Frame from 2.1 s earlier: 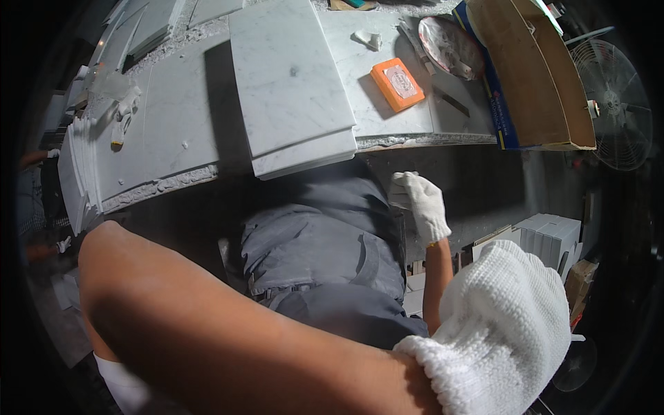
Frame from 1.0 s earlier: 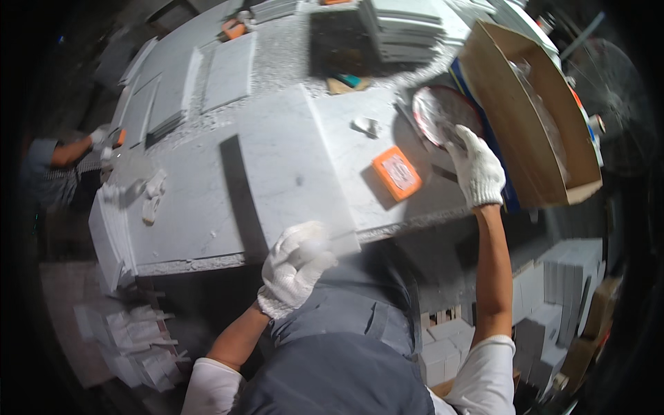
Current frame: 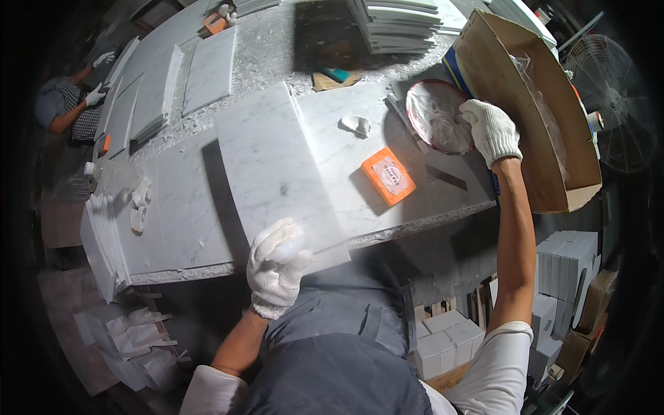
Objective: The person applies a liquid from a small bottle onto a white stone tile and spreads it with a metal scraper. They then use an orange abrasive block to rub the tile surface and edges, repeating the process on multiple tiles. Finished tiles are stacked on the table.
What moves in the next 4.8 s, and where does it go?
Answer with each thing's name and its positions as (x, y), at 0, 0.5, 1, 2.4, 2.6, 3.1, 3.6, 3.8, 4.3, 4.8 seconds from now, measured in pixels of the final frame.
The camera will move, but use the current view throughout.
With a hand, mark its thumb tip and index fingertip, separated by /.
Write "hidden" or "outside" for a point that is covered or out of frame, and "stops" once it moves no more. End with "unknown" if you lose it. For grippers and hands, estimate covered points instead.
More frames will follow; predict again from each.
small translucent squeeze bottle: (287, 247) (285, 251) (250, 238) (213, 204) stops
dark metal scraper blade: (446, 177) (446, 177) (434, 206) (320, 302) (322, 298) (315, 285) (323, 261) (320, 272) (348, 253) (337, 265)
left hand: (311, 255)/(293, 233) (310, 257)/(293, 236) (268, 240)/(262, 231) (316, 304)/(310, 295) (307, 295)/(303, 289) (283, 267)/(285, 265) (297, 262)/(286, 234) (309, 262)/(306, 247) (289, 246)/(288, 229) (314, 250)/(314, 242)
right hand: (468, 113)/(469, 108) (454, 200)/(460, 176) (457, 213)/(456, 202) (336, 311)/(334, 300) (340, 310)/(346, 294) (339, 293)/(336, 280) (336, 277)/(335, 274) (336, 284)/(336, 283) (360, 271)/(360, 267) (356, 282)/(357, 279)

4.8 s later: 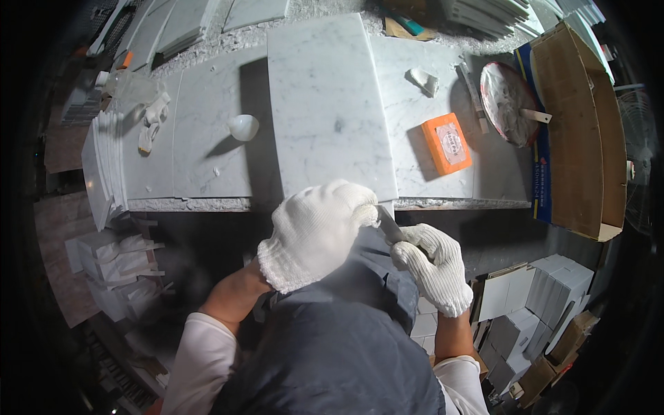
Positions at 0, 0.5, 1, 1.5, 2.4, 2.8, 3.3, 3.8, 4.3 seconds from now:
small translucent squeeze bottle: (244, 128) (244, 128) (244, 128) (238, 128) (239, 128) (239, 129) (239, 132) (225, 162) (232, 170)
dark metal scraper blade: (390, 226) (422, 202) (503, 161) (501, 131) (500, 132) (385, 193) (364, 188) (384, 193) (354, 192)
left hand: (361, 202)/(363, 193) (244, 153)/(245, 156) (239, 140)/(200, 131) (241, 135)/(213, 130) (250, 133)/(223, 131) (253, 132)/(232, 136) (255, 134)/(234, 137) (241, 163)/(223, 149) (259, 172)/(234, 148)
right hand: (395, 248)/(393, 244) (431, 221)/(424, 203) (503, 173)/(507, 160) (505, 141)/(509, 132) (508, 147)/(506, 137) (403, 209)/(403, 191) (380, 209)/(383, 178) (387, 218)/(391, 184) (369, 220)/(364, 190)

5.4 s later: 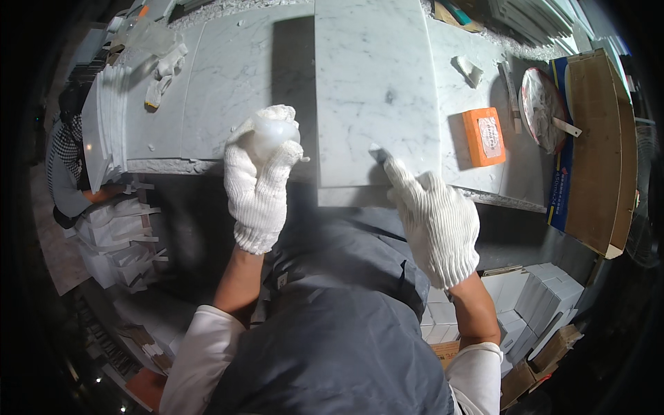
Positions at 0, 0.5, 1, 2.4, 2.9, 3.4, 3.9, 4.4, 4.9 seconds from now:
small translucent squeeze bottle: (274, 136) (318, 145) (329, 150) (336, 147) (336, 147) (337, 147) (337, 147) (337, 147) (247, 82)
dark metal scraper blade: (382, 159) (419, 187) (417, 188) (415, 188) (414, 188) (413, 189) (414, 188) (415, 188) (438, 202)
left hand: (293, 143)/(267, 112) (309, 160)/(311, 124) (306, 155)/(324, 131) (310, 154)/(330, 135) (310, 154)/(332, 134) (312, 154)/(332, 135) (311, 154)/(332, 135) (310, 153)/(332, 134) (262, 88)/(237, 72)
right hand: (404, 199)/(393, 162) (423, 226)/(426, 193) (422, 228)/(426, 194) (419, 227)/(424, 195) (418, 229)/(424, 197) (417, 229)/(421, 198) (418, 229)/(424, 197) (418, 227)/(424, 196) (432, 229)/(446, 190)

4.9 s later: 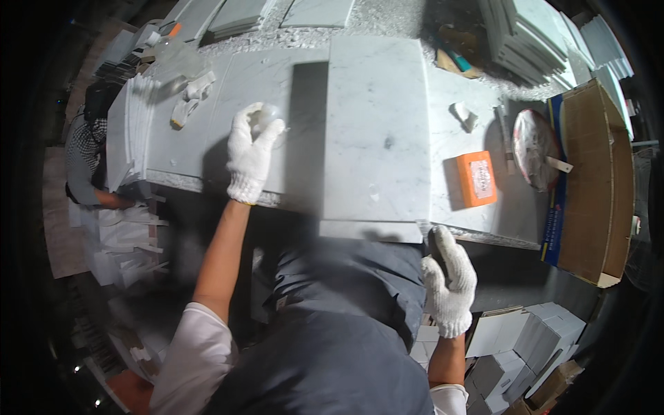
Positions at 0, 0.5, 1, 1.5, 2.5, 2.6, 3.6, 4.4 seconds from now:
dark metal scraper blade: (428, 239) (429, 220) (448, 238) (462, 243) (456, 231) stops
paste-coated metal scraper blade: (558, 164) (558, 164) (558, 164) (558, 164) (479, 210) (483, 204) (457, 228) (478, 220)
orange abrasive block: (476, 178) (476, 178) (476, 178) (476, 178) (478, 171) (481, 165) (483, 155) (483, 155)
left hand: (280, 125)/(259, 108) (275, 136)/(255, 114) (425, 302)/(430, 268) (470, 253)/(467, 256) (450, 247)/(446, 251) (449, 246)/(446, 251) stops
right hand: (423, 263)/(437, 228) (431, 250)/(437, 220) (453, 263)/(484, 225) (539, 231)/(555, 216) (484, 225)/(491, 215) (486, 222)/(493, 212) (468, 248)/(472, 229) (477, 243)/(484, 224)

